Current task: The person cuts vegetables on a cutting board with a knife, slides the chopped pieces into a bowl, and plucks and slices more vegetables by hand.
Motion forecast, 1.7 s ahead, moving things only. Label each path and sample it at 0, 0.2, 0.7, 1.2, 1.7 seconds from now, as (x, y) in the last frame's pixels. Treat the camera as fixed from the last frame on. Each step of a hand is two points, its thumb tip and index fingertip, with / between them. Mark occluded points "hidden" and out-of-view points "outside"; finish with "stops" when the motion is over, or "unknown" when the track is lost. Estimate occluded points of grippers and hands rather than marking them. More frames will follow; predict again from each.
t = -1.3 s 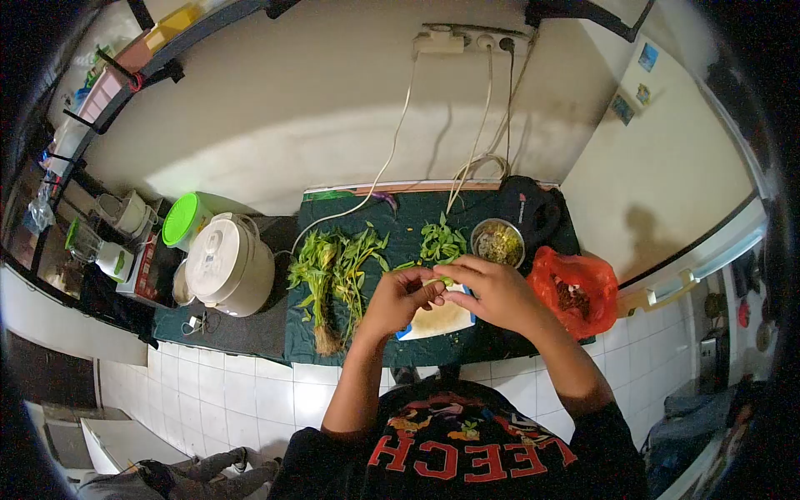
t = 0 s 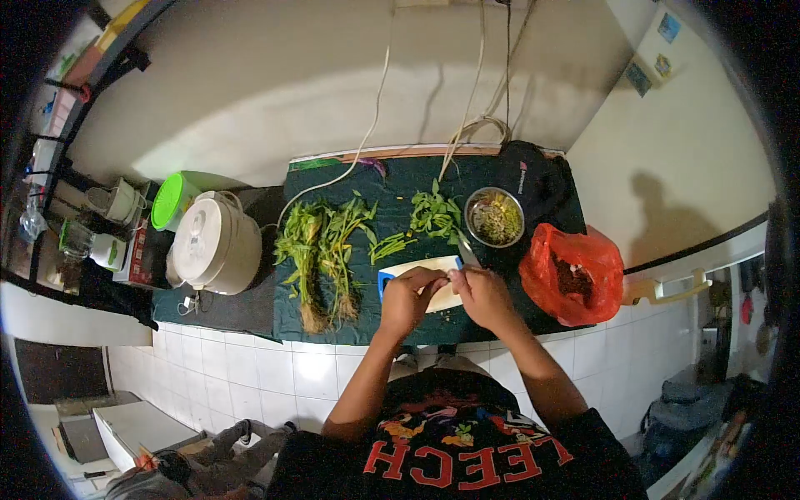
kitchen knife: (469, 254) (476, 268) (482, 275) (451, 292) (442, 291)
small pale green vegetable piece: (448, 276) (431, 283) stops
right hand: (454, 277)/(462, 286) (479, 306)/(489, 304) (485, 311)/(497, 300) (457, 325)/(467, 320) (444, 332)/(453, 330)

